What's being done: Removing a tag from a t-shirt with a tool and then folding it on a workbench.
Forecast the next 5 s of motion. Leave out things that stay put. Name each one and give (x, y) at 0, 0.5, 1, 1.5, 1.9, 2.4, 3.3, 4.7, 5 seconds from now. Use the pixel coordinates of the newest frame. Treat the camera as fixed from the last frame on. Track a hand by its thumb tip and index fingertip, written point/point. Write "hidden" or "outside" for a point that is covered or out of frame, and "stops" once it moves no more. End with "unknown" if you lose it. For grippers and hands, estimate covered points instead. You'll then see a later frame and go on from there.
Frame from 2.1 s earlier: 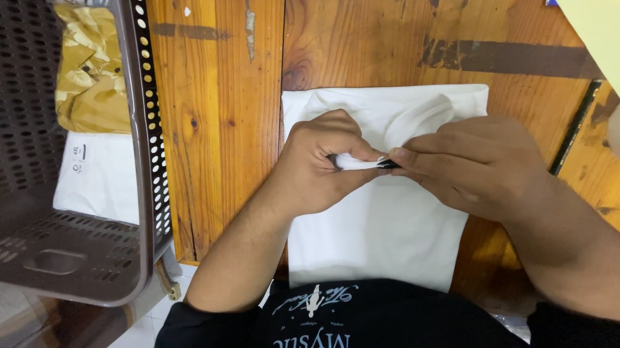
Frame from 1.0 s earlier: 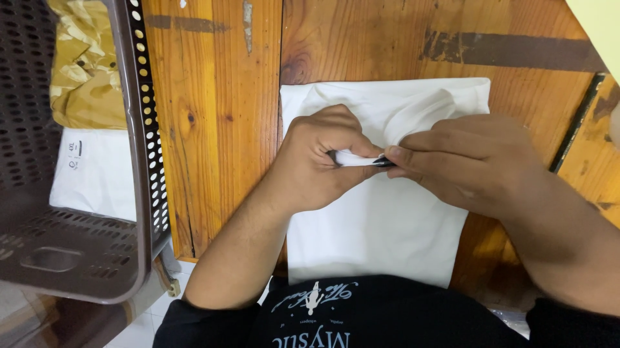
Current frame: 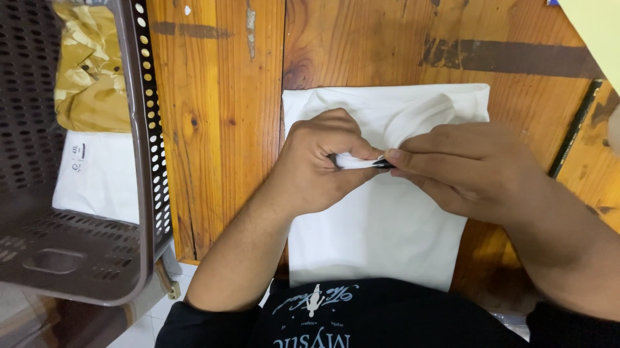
small black thread snips: (384, 163) (380, 166) (381, 166) (382, 168) (379, 170) (380, 169) (394, 156) stops
right hand: (391, 170)/(391, 157) (389, 172)/(387, 162) (388, 177)/(387, 161) (390, 176)/(387, 163) (389, 179)/(386, 166) (389, 178)/(386, 163) (399, 168)/(402, 147) (406, 163)/(408, 141) (401, 164)/(403, 142)

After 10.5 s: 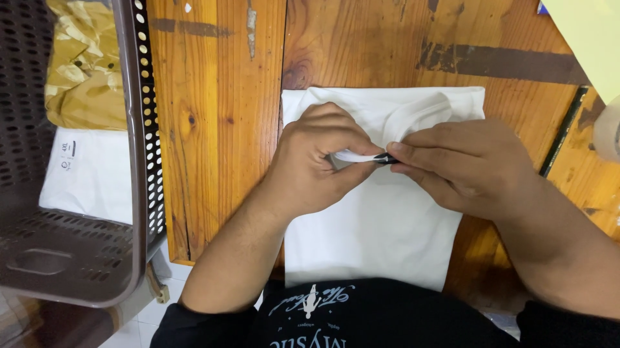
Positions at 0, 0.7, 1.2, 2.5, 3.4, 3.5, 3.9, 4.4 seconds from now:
small black thread snips: (386, 159) (385, 159) (383, 162) (380, 164) (379, 165) stops
left hand: (383, 159)/(380, 154) (382, 159)/(378, 156) (379, 162)/(378, 158) (380, 165)/(374, 160) (380, 166)/(374, 163) (380, 166)/(373, 162) (380, 166)/(374, 164) (375, 169)/(370, 167)
right hand: (391, 168)/(396, 149) (388, 165)/(394, 154) (388, 169)/(392, 156) (386, 172)/(390, 157) (385, 173)/(389, 158) (385, 172)/(387, 157) stops

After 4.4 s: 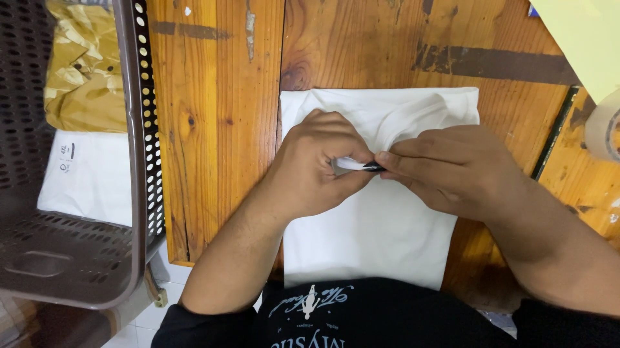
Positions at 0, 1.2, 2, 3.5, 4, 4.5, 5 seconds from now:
small black thread snips: (374, 167) (399, 147) (388, 150) (385, 151) (384, 151) (384, 153) (392, 147)
left hand: (371, 168)/(367, 166) (373, 149)/(366, 145) stops
right hand: (379, 172)/(380, 159) (400, 156)/(408, 136) (393, 160)/(397, 143) (390, 160)/(395, 143) (388, 161)/(394, 144) (387, 162)/(393, 146) (395, 157)/(402, 139)

